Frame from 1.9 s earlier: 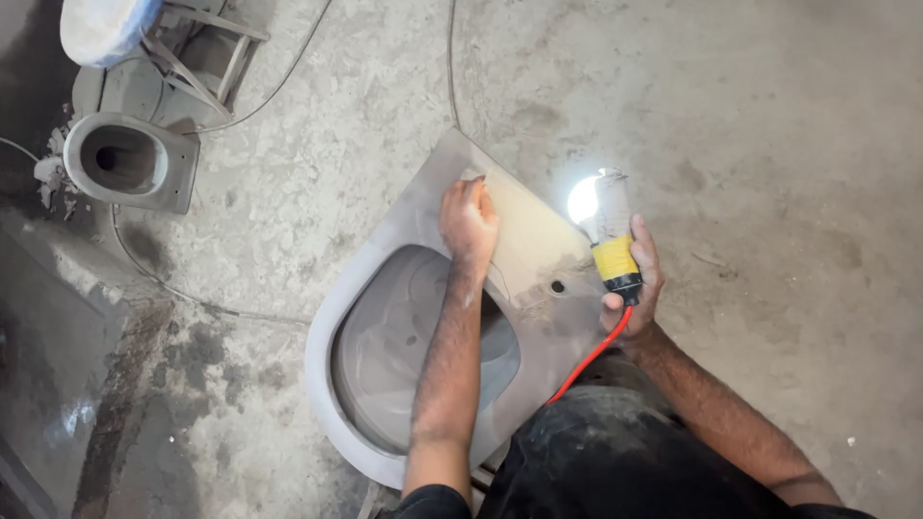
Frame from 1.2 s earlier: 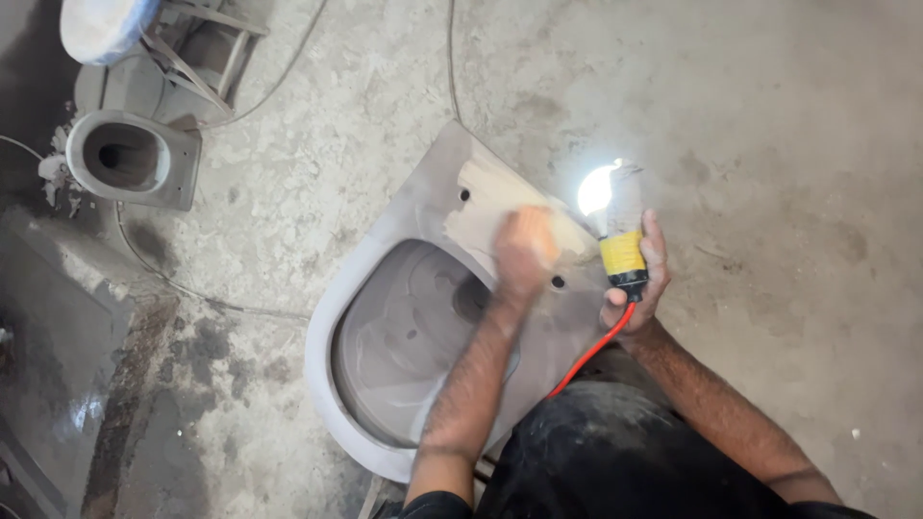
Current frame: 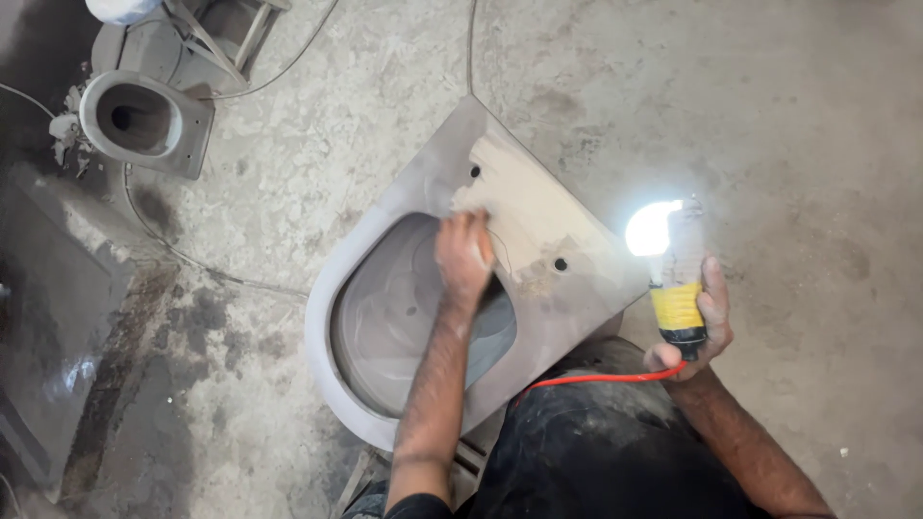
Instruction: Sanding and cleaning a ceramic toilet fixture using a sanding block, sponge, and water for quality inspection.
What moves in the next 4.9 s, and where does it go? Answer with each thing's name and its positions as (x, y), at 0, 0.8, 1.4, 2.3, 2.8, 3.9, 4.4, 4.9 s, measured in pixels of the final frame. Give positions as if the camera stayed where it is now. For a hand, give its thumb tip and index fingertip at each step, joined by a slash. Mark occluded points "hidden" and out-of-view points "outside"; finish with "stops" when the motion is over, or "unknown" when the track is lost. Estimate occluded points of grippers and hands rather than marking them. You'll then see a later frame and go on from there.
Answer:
handheld work lamp with yellow socket and red cord: (674, 285) (640, 232) (649, 239) (638, 234) (612, 228) (610, 222) (607, 224) (600, 228)
small dark sanding block: (473, 218) (577, 282) (601, 308) (561, 335) (492, 176) (497, 210) (489, 211) (465, 231)
left hand: (481, 228)/(483, 208) (574, 290)/(586, 270) (600, 321)/(620, 304) (562, 355)/(578, 333) (499, 194)/(500, 176) (505, 223)/(509, 206) (495, 227)/(495, 210) (475, 236)/(473, 241)
right hand: (665, 360)/(706, 296) (641, 287)/(668, 236) (664, 294)/(678, 237) (660, 282)/(666, 225) (613, 278)/(636, 227) (615, 271)/(635, 221) (614, 272)/(630, 221) (617, 275)/(626, 220)

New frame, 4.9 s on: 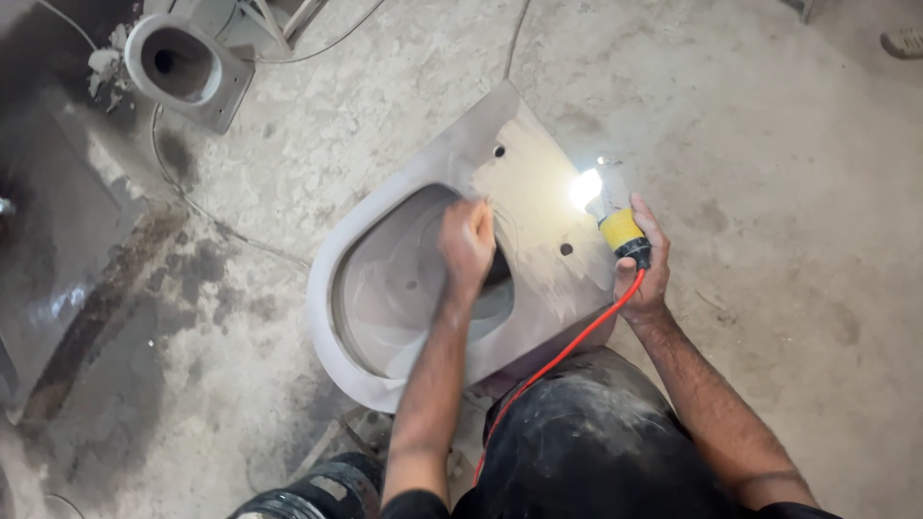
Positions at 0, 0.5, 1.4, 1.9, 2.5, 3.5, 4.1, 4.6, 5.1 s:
handheld work lamp with yellow socket and red cord: (613, 216) (611, 219) (445, 306) (430, 310) (421, 330) (641, 251) (646, 248) (645, 249) (641, 243)
small dark sanding block: (477, 206) (572, 342) outside outside stops
air blow nozzle with blue hose: hidden hidden outside outside (419, 512) (481, 313) (553, 233) (562, 226) (565, 222)
left hand: (488, 209)/(485, 214) (575, 372)/(588, 356) outside outside (426, 515)/(427, 512) (477, 328)/(467, 336) (557, 226)/(535, 237) (563, 219)/(549, 233) (563, 217)/(550, 231)
right hand: (622, 263)/(639, 215) (628, 267)/(638, 216) (468, 309)/(459, 275) (445, 309)/(442, 280) (438, 334)/(438, 301) (649, 303)/(669, 241) (643, 294)/(671, 234) (640, 298)/(663, 240) (633, 292)/(660, 232)

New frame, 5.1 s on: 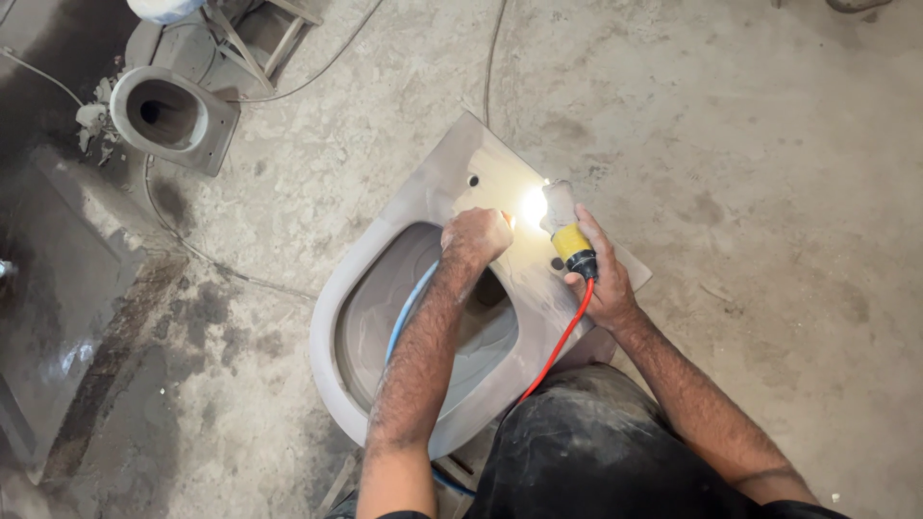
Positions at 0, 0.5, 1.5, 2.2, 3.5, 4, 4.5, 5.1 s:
handheld work lamp with yellow socket and red cord: (565, 231) (529, 262) (438, 349) (462, 350) (474, 377) stops
air blow nozzle with blue hose: (506, 219) (402, 305) outside outside hidden hidden hidden hidden
left hand: (504, 215)/(496, 229) (392, 311)/(401, 326) outside outside unknown
right hand: (564, 276)/(585, 221) (547, 299)/(553, 247) (461, 350)/(453, 315) (473, 347)/(477, 318) (523, 329)/(544, 281) (519, 280)/(538, 224) (479, 261)/(487, 199) (596, 342)/(617, 293)

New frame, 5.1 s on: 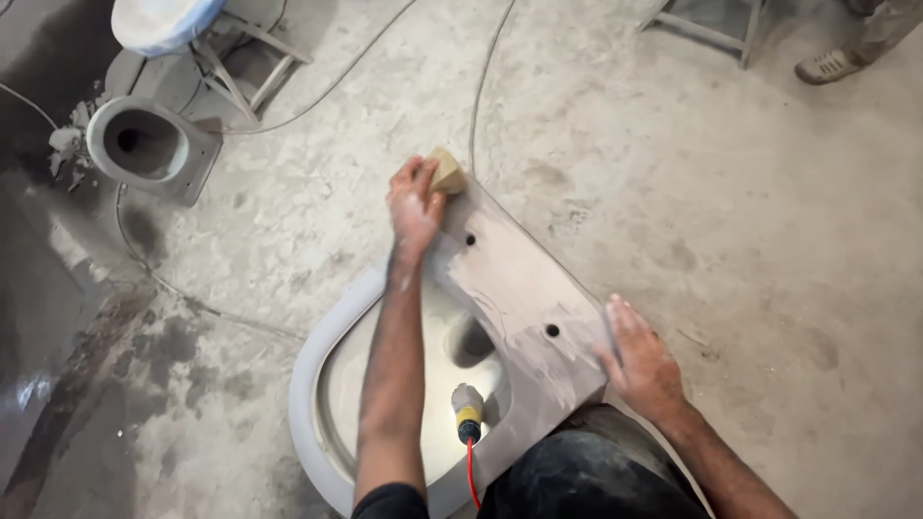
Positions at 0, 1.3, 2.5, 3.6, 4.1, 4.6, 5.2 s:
yellow sponge: (444, 173) (570, 343) (580, 378) (583, 310) (563, 293) (486, 206) (483, 292)
left hand: (441, 204)/(435, 171) (542, 353)/(566, 339) (557, 394)/(570, 372) (571, 336)/(582, 306) (552, 314)/(554, 292) (489, 232)/(488, 211) (451, 305)/(463, 268)
right hand: (588, 360)/(603, 309) (625, 301)/(598, 299) (619, 291)/(605, 294) (649, 285)/(613, 273) (633, 290)/(608, 274) (648, 287)/(613, 268) (652, 289)/(620, 262)

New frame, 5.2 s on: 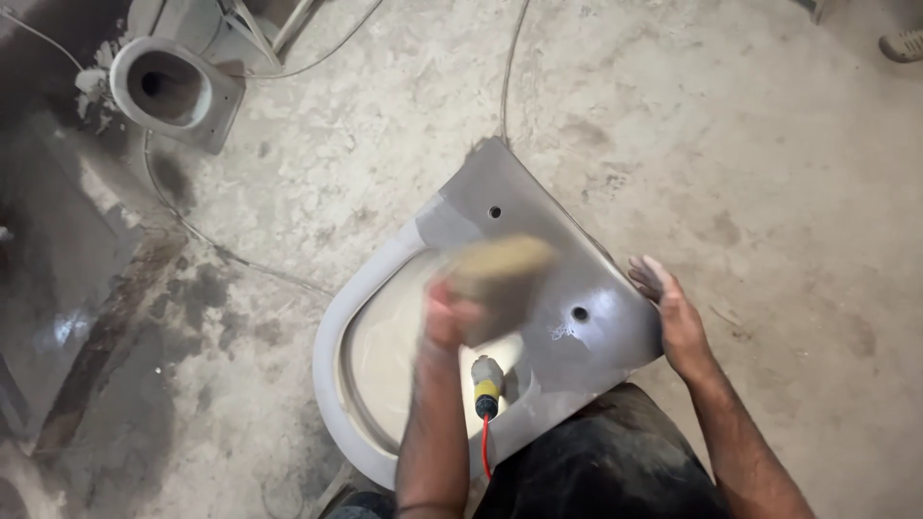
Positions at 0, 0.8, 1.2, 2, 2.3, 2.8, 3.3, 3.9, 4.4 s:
handheld work lamp with yellow socket and red cord: (486, 386) (486, 386) (486, 386) (507, 355) (511, 353) (479, 362) (580, 332) (674, 248) (655, 259)
yellow sponge: (500, 281) (576, 326) (423, 423) outside outside outside (307, 366) (489, 160) (598, 342)
left hand: (465, 294)/(480, 253) (568, 363)/(584, 329) (431, 460)/(406, 434) outside outside outside (294, 392)/(282, 347) (494, 186)/(489, 168) (571, 363)/(605, 350)
right hand: (689, 290)/(653, 253) (638, 261)/(614, 244) (595, 290)/(596, 263) (536, 344)/(504, 349) (537, 349)/(509, 351) (502, 401)/(475, 372) (574, 382)/(595, 337) (675, 307)/(702, 254) (679, 311)/(691, 259)

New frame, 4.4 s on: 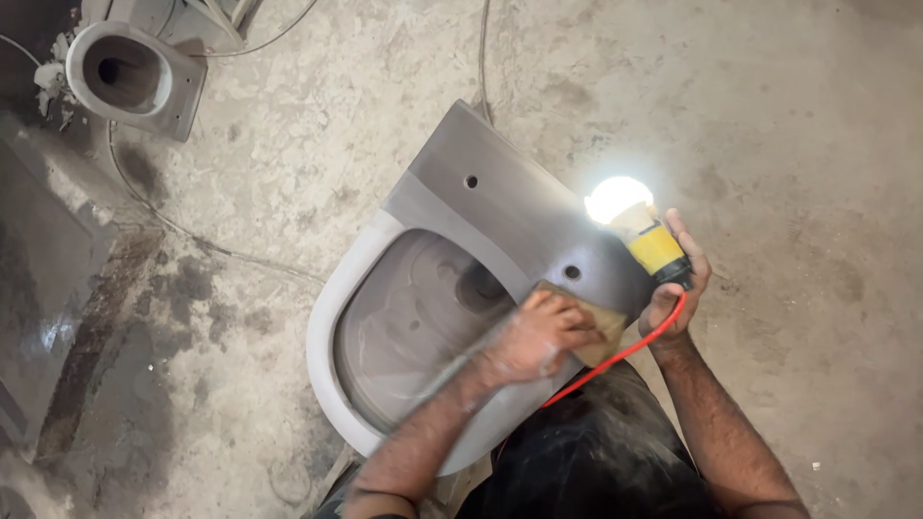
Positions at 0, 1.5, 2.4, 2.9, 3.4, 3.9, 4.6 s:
handheld work lamp with yellow socket and red cord: (645, 235) (691, 310) (720, 332) (505, 338) (486, 326) (503, 296) (499, 311)
yellow sponge: (588, 323) (419, 211) (573, 347) (363, 467) outside outside (252, 431)
left hand: (561, 346)/(596, 331) (407, 209)/(391, 174) (553, 374)/(583, 359) (379, 486)/(374, 469) outside outside (237, 448)/(235, 419)
right hand: (670, 290)/(684, 233) (720, 373)/(737, 313) (743, 405)/(774, 336) (548, 368)/(532, 302) (499, 339)/(501, 297) (513, 311)/(514, 266) (516, 355)/(508, 317)

